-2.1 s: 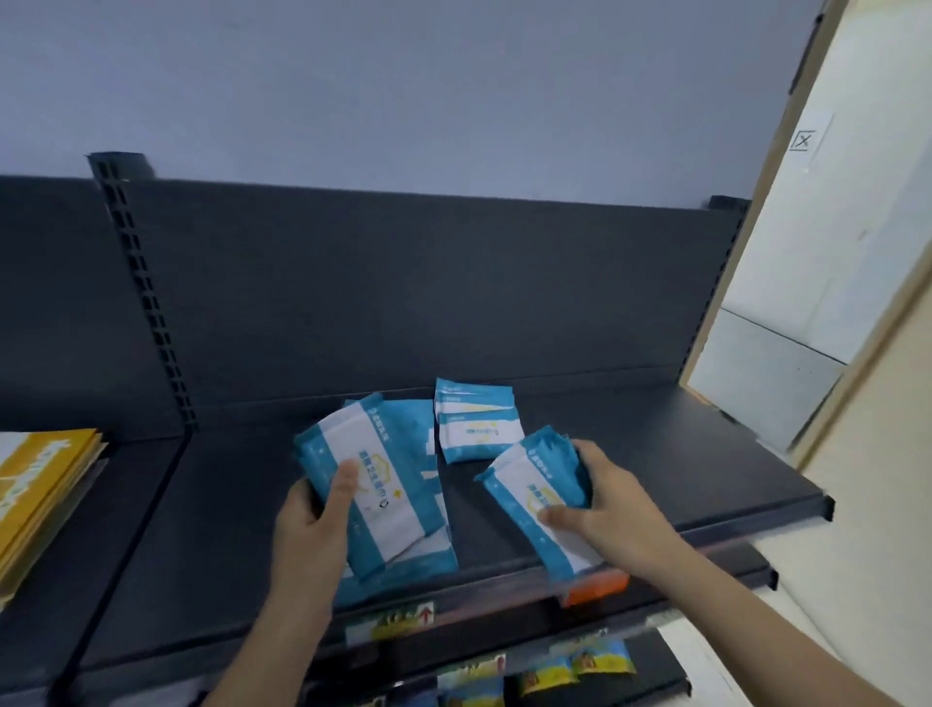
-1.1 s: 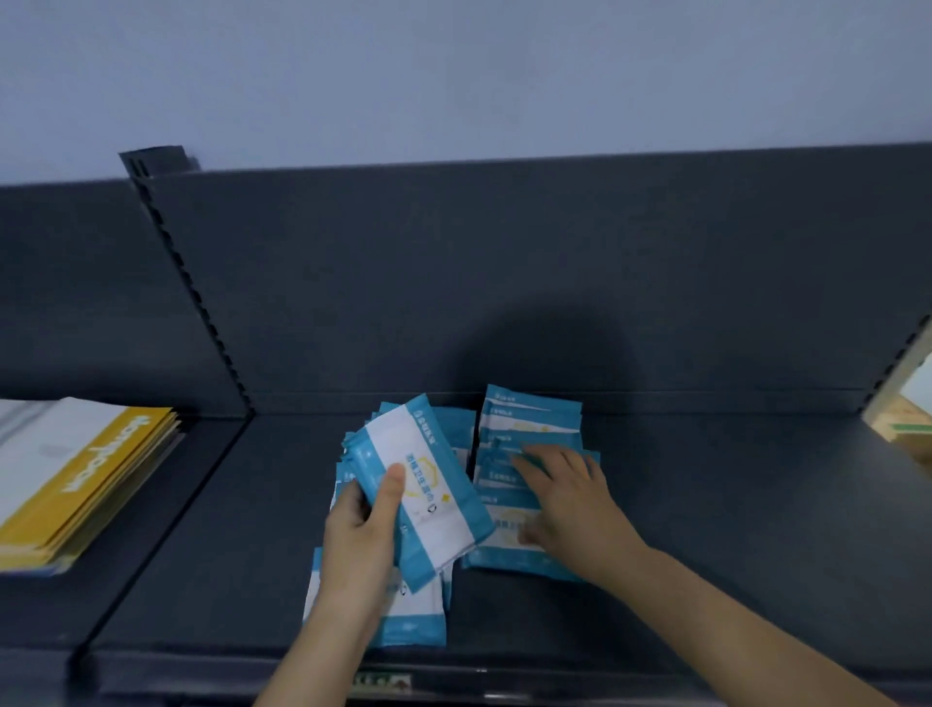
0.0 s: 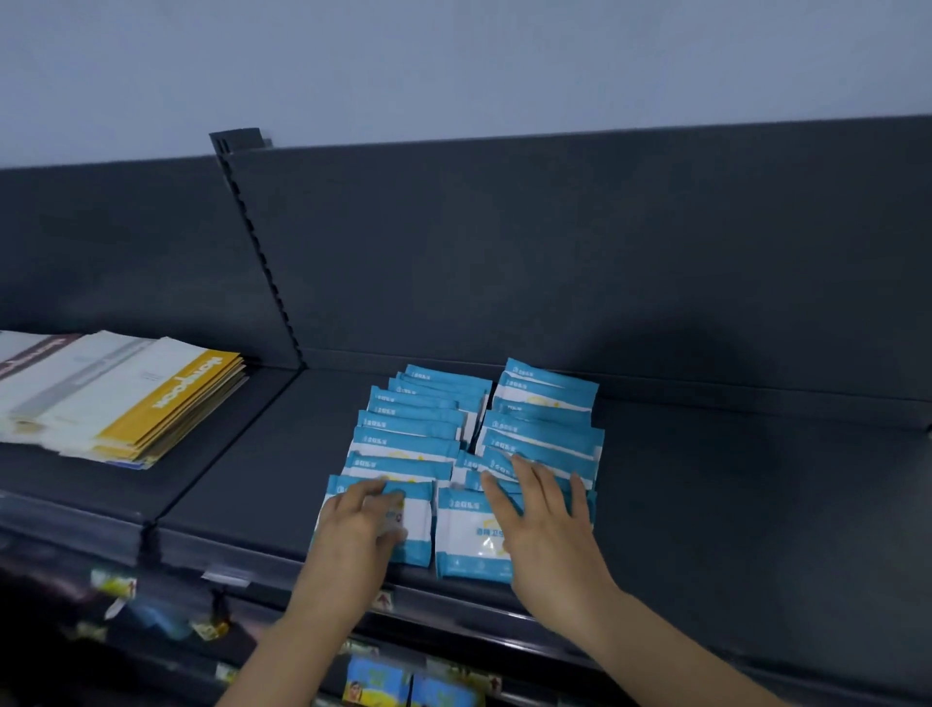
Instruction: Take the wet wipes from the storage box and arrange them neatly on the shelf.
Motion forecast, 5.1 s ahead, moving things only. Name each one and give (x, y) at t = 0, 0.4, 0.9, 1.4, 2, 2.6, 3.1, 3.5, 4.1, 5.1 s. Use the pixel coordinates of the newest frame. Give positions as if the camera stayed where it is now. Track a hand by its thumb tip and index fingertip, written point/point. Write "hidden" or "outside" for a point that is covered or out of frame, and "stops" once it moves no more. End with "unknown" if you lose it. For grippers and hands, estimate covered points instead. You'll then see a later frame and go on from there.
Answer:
teal wet wipe packs: (502, 531) (498, 510) (498, 532) (489, 538) stops
left hand: (395, 525)/(400, 487) (395, 523)/(398, 481) (333, 546)/(350, 508) outside outside outside outside outside outside unknown
right hand: (522, 545)/(485, 462) (519, 511)/(487, 427) (489, 552)/(488, 463) (63, 608)/(69, 568) outside outside outside outside outside outside

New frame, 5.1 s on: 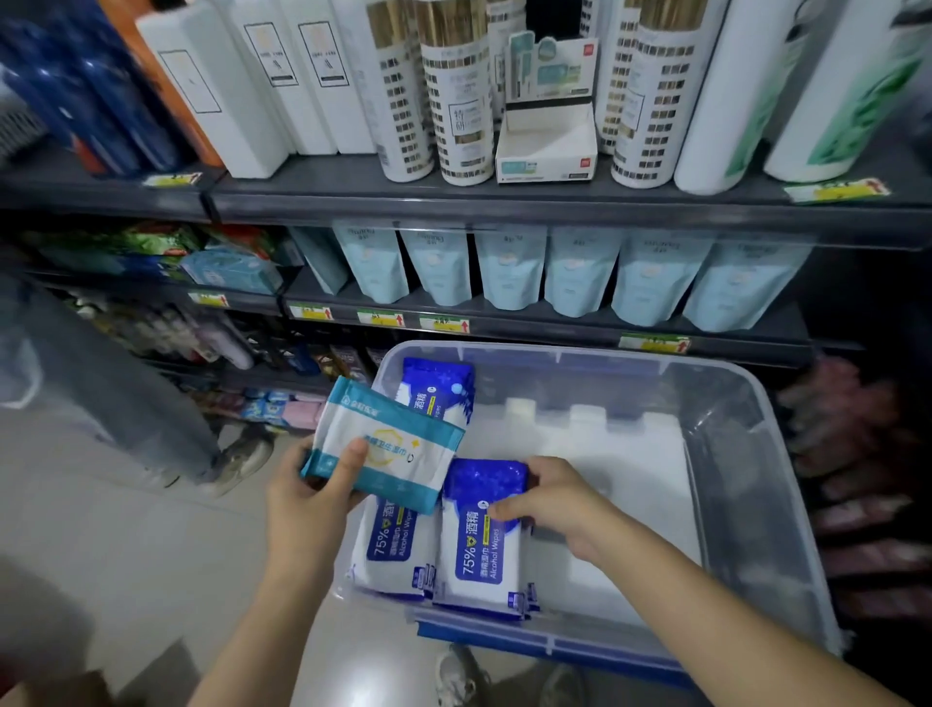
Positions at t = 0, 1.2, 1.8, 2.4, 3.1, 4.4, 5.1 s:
teal wet wipe packs: (384, 445) outside hidden hidden hidden hidden hidden
blue alcohol wipe packs: (484, 532) outside hidden hidden hidden hidden hidden
left hand: (354, 436)/(344, 433) outside unknown
right hand: (489, 519)/(492, 486) outside unknown

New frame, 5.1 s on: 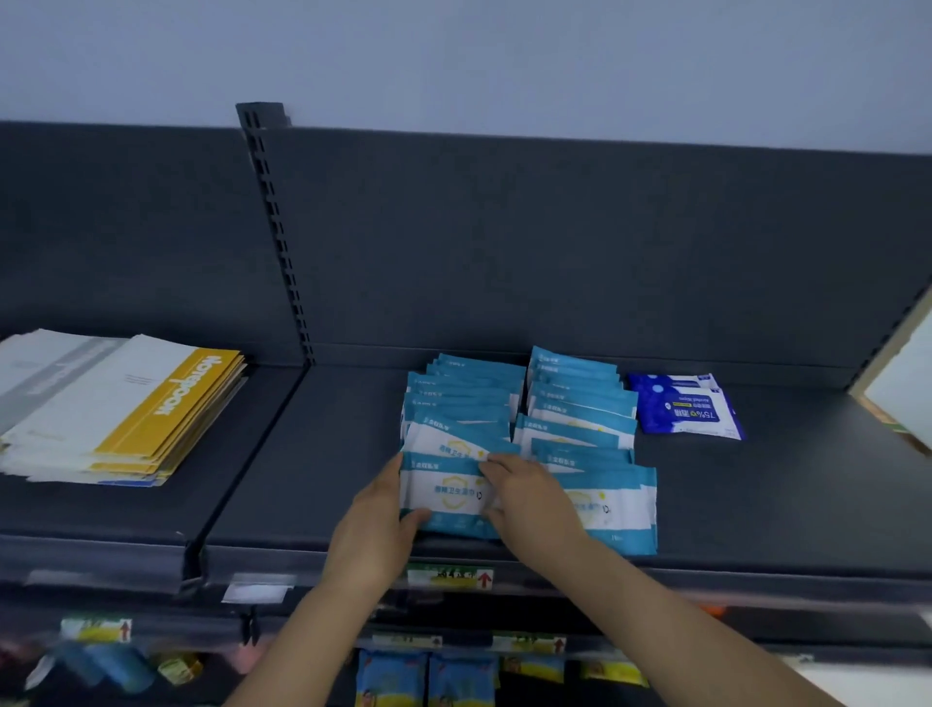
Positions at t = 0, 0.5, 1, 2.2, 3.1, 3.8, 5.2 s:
teal wet wipe packs: (454, 493) (451, 493) (445, 472) hidden hidden hidden hidden
left hand: (429, 502)/(414, 439) (434, 511)/(422, 439) (428, 481)/(406, 427) unknown
right hand: (487, 493)/(474, 449) (457, 488)/(487, 411) (446, 454)/(459, 399) unknown

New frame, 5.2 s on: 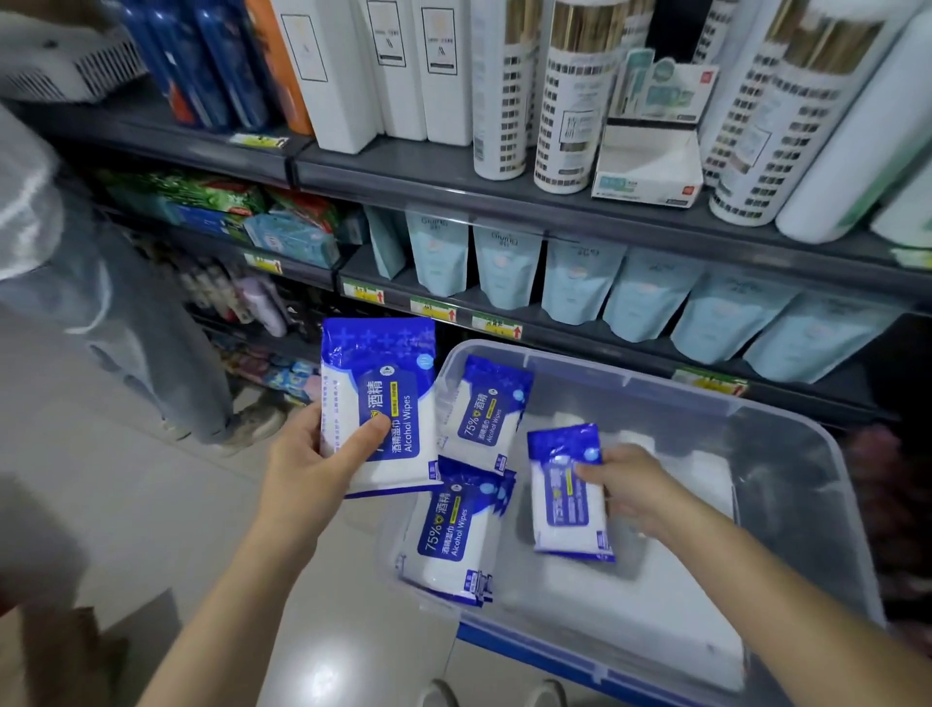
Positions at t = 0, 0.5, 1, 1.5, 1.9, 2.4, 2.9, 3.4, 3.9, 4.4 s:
blue alcohol wipe packs: (379, 405) (351, 414) (360, 431) (386, 437) (543, 436) hidden hidden hidden hidden hidden
blue alcohol wipe packs: (568, 491) (487, 403) (483, 409) (499, 410) (746, 543) hidden hidden hidden hidden hidden
left hand: (381, 418)/(367, 404) (353, 425)/(340, 412) (365, 444)/(352, 430) (391, 451)/(378, 433) (542, 451)/(535, 433) outside unknown
right hand: (571, 472)/(572, 473) (487, 407)/(499, 400) (482, 408)/(495, 402) (497, 408)/(525, 388) (730, 536)/(753, 517) unknown

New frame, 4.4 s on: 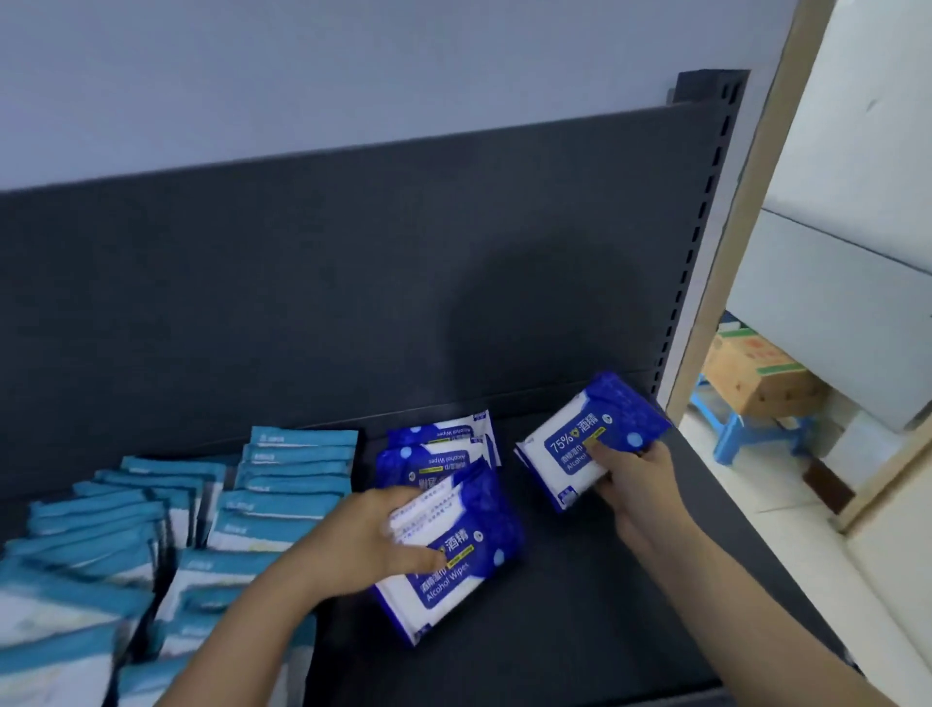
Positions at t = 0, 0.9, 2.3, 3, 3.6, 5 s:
blue alcohol wipe packs: (438, 450) (442, 454) (407, 377) (421, 448) stops
blue alcohol wipe packs: (591, 439) (574, 457) (562, 452) stops
left hand: (447, 567)/(442, 522) (423, 461)/(434, 448) (391, 396)/(380, 375) (401, 483)/(386, 435) (411, 523)/(405, 498) (440, 533)/(416, 461)
right hand: (584, 446)/(605, 431) (587, 454)/(638, 398) (433, 363)/(459, 318) (439, 435)/(410, 410) (452, 430)/(446, 409) (464, 526)/(487, 428)

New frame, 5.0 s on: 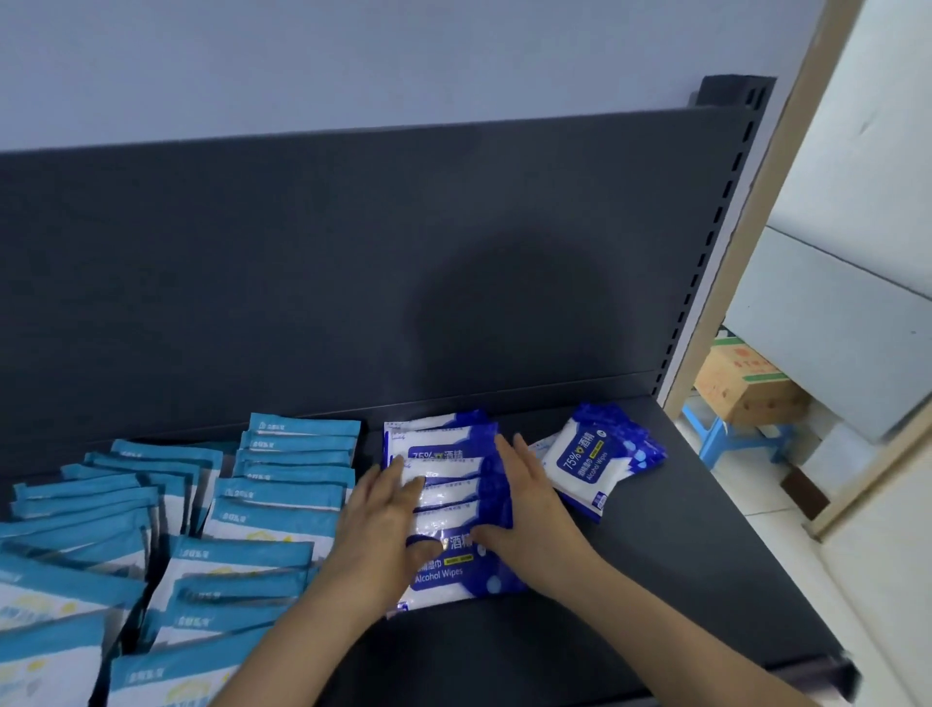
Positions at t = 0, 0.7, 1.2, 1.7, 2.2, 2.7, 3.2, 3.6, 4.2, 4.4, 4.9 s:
blue alcohol wipe packs: (597, 455) (595, 460) (614, 446) (580, 411) (579, 428) (516, 482) hidden hidden hidden hidden hidden
left hand: (446, 525)/(422, 453) (576, 484)/(581, 442) (581, 466)/(562, 387) (546, 412)/(534, 380) (518, 446)/(506, 432) outside unknown
right hand: (472, 519)/(497, 421) (590, 453)/(610, 447) (611, 460)/(635, 421) (578, 433)/(624, 385) (583, 425)/(604, 368) (231, 576)/(216, 543) unknown

